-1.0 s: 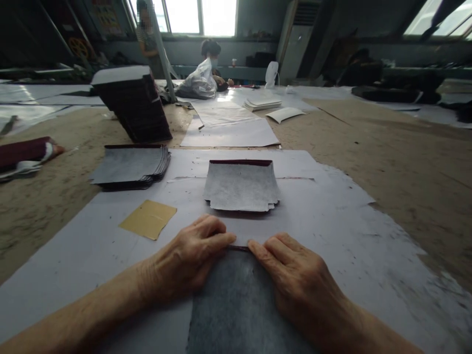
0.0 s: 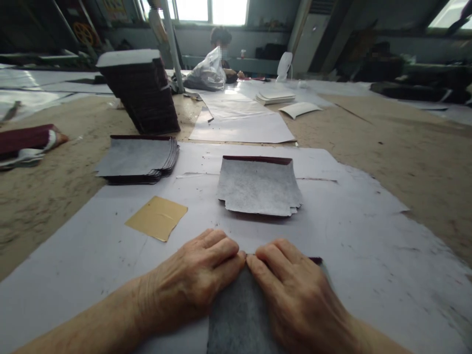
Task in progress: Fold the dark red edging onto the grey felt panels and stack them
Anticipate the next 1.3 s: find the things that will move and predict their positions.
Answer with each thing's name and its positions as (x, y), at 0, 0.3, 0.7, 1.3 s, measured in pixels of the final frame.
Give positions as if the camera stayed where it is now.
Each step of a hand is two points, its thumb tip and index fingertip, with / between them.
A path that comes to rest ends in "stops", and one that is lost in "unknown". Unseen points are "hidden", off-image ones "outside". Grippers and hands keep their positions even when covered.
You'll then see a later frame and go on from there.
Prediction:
grey felt panel with dark red edging: (262, 310) (259, 308) (260, 307) (258, 299)
left hand: (229, 265)/(245, 267) (202, 259)/(227, 261) (200, 266)/(231, 253) (217, 326)/(232, 297)
right hand: (270, 273)/(247, 269) (268, 272)/(245, 259) (256, 278)/(235, 270) (246, 267)/(218, 263)

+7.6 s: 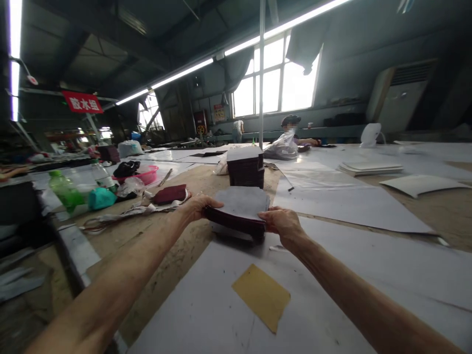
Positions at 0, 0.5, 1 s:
left hand: (219, 190)/(221, 194) (218, 200)/(219, 202) (216, 202)/(216, 205)
right hand: (262, 206)/(260, 210) (261, 213)/(260, 216) (259, 220)/(260, 224)

